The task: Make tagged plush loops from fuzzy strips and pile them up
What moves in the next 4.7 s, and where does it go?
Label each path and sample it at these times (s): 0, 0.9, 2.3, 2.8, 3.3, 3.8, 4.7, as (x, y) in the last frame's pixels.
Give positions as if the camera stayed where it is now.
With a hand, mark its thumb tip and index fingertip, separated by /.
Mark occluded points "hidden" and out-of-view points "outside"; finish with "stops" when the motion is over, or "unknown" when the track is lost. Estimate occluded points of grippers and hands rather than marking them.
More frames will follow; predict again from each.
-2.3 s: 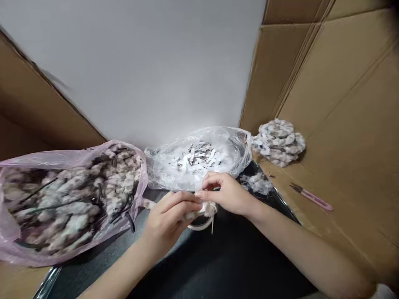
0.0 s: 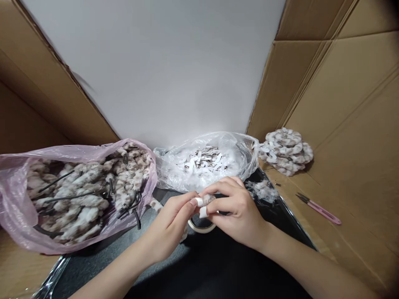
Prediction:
fuzzy white and brown plush strip: (192, 213) (189, 210) (210, 222) (205, 216) (204, 215) (188, 208) (185, 222)
left hand: (197, 198)/(196, 217) (206, 209)/(198, 217) (206, 219)/(219, 211) (198, 210)/(215, 202) (197, 209)/(209, 206) (194, 199)/(198, 197) (193, 195)/(194, 200)
right hand: (206, 206)/(204, 220) (201, 206)/(205, 218) (204, 205)/(202, 211) (203, 200)/(197, 211) (208, 201)/(198, 225) (208, 208)/(208, 200) (203, 208)/(199, 218)

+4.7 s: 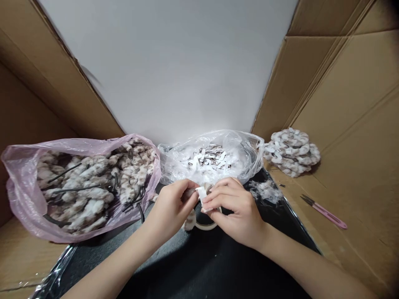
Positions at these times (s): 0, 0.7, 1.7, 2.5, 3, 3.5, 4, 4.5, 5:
fuzzy white and brown plush strip: (189, 218) (181, 223) (197, 209) (209, 216) (205, 213) (197, 213) (170, 211) (182, 253) (183, 252)
left hand: (197, 192)/(198, 197) (204, 196)/(200, 197) (211, 227)/(223, 224) (212, 213)/(219, 213) (215, 212)/(215, 213) (210, 208)/(203, 215) (215, 211)/(204, 227) (208, 203)/(193, 226) (209, 200)/(195, 223)
right hand: (208, 205)/(203, 215) (204, 210)/(204, 219) (208, 213)/(204, 201) (212, 203)/(218, 177) (212, 197)/(223, 174) (214, 206)/(222, 189) (213, 208)/(218, 194) (219, 218)/(216, 225) (219, 218)/(225, 223)

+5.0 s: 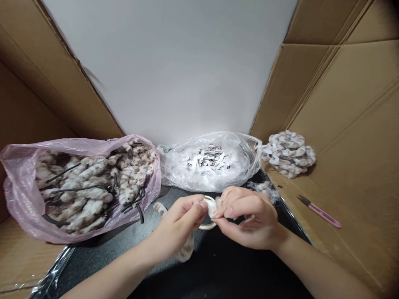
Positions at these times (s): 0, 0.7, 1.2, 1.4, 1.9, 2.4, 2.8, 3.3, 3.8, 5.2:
fuzzy white and brown plush strip: (185, 249) (182, 246) (191, 252) (191, 251) (192, 251) (193, 249) (191, 252) (190, 251) (192, 255) (184, 244)
left hand: (210, 200)/(196, 221) (206, 194)/(191, 214) (210, 201)/(209, 200) (208, 193)/(206, 202) (207, 200)/(206, 203) (209, 192)/(204, 201) (208, 192)/(203, 198) (205, 189)/(199, 196) (207, 206)/(207, 209) (203, 196)/(192, 197)
right hand: (219, 217)/(226, 220) (213, 209)/(208, 202) (215, 199)/(208, 198) (213, 203)/(208, 201) (214, 199)/(212, 201) (214, 208)/(210, 210) (210, 204)/(210, 205) (211, 203)/(211, 205) (208, 202)/(213, 201) (218, 175)/(212, 178)

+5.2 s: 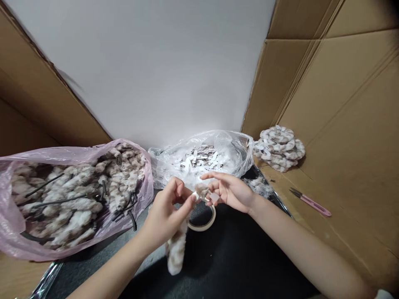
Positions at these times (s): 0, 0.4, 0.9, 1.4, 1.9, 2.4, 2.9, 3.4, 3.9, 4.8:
fuzzy white and brown plush strip: (176, 249) (168, 249) (159, 256) (152, 252) (164, 247) (208, 198) (202, 227) (201, 224) (200, 224) (199, 207)
left hand: (195, 198)/(183, 200) (197, 193)/(181, 195) (202, 209)/(200, 209) (200, 199)/(190, 218) (130, 190)/(132, 233) (165, 184)/(179, 197) (194, 193)/(195, 188) (191, 194)/(188, 202) (198, 193)/(199, 193) (192, 190)/(186, 194)
right hand: (209, 175)/(203, 179) (214, 177)/(209, 170) (202, 196)/(201, 204) (205, 177)/(203, 183) (174, 230)/(155, 254) (253, 137)/(253, 144) (202, 192)/(211, 206) (207, 193)/(205, 194) (203, 192)/(203, 195) (199, 194)/(204, 183)

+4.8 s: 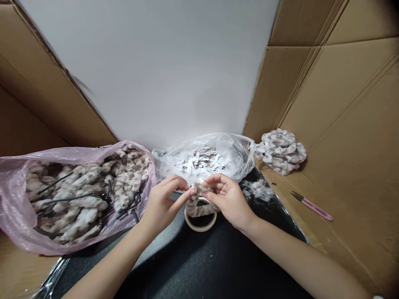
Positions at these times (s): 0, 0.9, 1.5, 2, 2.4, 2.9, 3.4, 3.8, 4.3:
fuzzy white and brown plush strip: (200, 208) (201, 211) (200, 206) (199, 211) (201, 207) (193, 213) (197, 218) (200, 215) (196, 228)
left hand: (194, 191)/(188, 194) (197, 195)/(191, 212) (187, 187)/(185, 204) (194, 189)/(186, 202) (194, 200)/(186, 213) (193, 204)/(181, 213) (190, 186)/(208, 199) (196, 195)/(203, 202) (200, 216)/(200, 232)
right hand: (201, 194)/(206, 184) (198, 201)/(197, 198) (197, 208)/(194, 195) (200, 194)/(204, 201) (202, 188)/(206, 195) (199, 203)/(201, 208) (192, 214)/(189, 200) (201, 198)/(201, 201) (203, 196)/(202, 200)

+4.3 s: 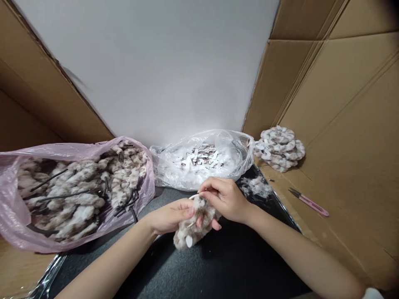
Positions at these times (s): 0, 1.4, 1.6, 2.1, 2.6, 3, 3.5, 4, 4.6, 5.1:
fuzzy white and brown plush strip: (195, 224) (209, 198) (209, 197) (203, 196) (202, 204) (203, 206) (201, 195) (191, 199) (189, 265) (189, 265)
left hand: (198, 213)/(198, 228) (201, 204)/(202, 217) (200, 198)/(203, 213) (203, 197)/(203, 200) (206, 202)/(203, 216) (205, 203)/(204, 219) (200, 196)/(202, 204) (195, 195)/(198, 182) (201, 263)/(201, 249) (192, 259)/(202, 267)
right hand: (201, 193)/(201, 197) (226, 171)/(218, 176) (224, 171)/(218, 175) (201, 193)/(201, 192) (207, 192)/(210, 196) (206, 192)/(207, 196) (218, 167)/(216, 168) (199, 175)/(196, 173) (190, 239)/(190, 243) (210, 225)/(203, 218)

